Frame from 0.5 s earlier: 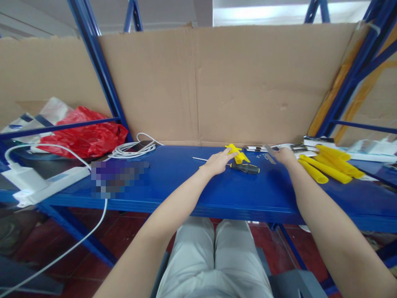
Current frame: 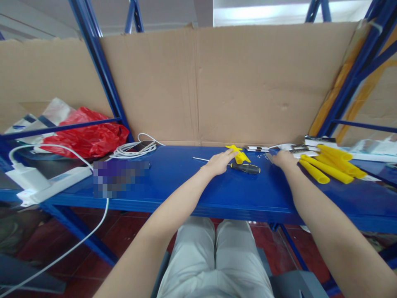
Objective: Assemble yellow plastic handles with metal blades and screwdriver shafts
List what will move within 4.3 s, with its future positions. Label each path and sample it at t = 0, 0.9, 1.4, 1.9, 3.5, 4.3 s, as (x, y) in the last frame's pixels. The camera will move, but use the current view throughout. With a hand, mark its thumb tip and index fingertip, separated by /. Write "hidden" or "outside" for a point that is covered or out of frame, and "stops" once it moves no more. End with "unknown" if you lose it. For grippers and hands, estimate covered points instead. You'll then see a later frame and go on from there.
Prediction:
yellow T-shaped scraper handle: (314, 171) (314, 171) (314, 171) (314, 171) (311, 169) (318, 152)
black and white packaging card: hidden (293, 155) (293, 155) (293, 155) (293, 155) (303, 141)
yellow T-shaped scraper handle: (238, 154) (238, 153) (234, 152) (218, 159) (233, 157) (231, 155)
left hand: (223, 162)/(238, 154) (226, 163)/(238, 155) (222, 162)/(235, 154) (220, 160)/(227, 149) (242, 153)/(237, 153) (227, 141)/(223, 136)
right hand: (269, 155)/(275, 154) (244, 153)/(234, 151) (251, 154)/(252, 149) (245, 153)/(246, 149) (299, 153)/(300, 152) (307, 144)/(304, 143)

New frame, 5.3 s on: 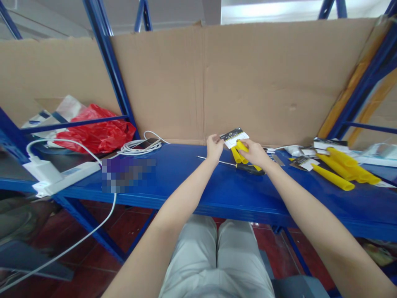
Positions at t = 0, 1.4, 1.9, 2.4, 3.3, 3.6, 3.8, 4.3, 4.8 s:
yellow T-shaped scraper handle: (246, 151) hidden (219, 155) (218, 158) (210, 162) (208, 162) stops
black and yellow screwdriver: (243, 167) (243, 167) (243, 167) (243, 167) (261, 146) (270, 143) (273, 143) stops
black and white packaging card: (234, 137) (247, 140) (266, 146) (262, 149) stops
right hand: (239, 151)/(237, 141) (254, 137)/(258, 140) (268, 139)/(266, 139) (261, 144)/(259, 145) (272, 146)/(267, 142) (281, 144)/(275, 138) (284, 144)/(278, 137) (283, 143)/(279, 136) (286, 142)/(282, 134)

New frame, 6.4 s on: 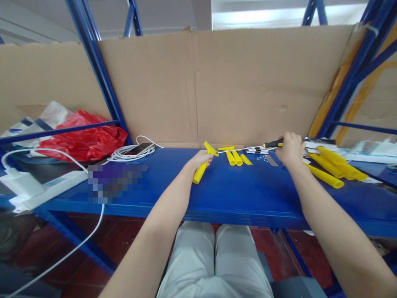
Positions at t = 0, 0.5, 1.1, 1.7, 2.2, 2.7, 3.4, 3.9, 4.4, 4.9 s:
black and yellow screwdriver: (270, 145) (267, 148) (263, 149) (263, 150) (263, 153) stops
right hand: (279, 145)/(276, 140) (274, 147)/(273, 144) (269, 151)/(268, 145) (267, 154)/(267, 149) (267, 156)/(266, 151) (264, 156)/(265, 150) (266, 156)/(266, 154) (265, 157)/(264, 156) stops

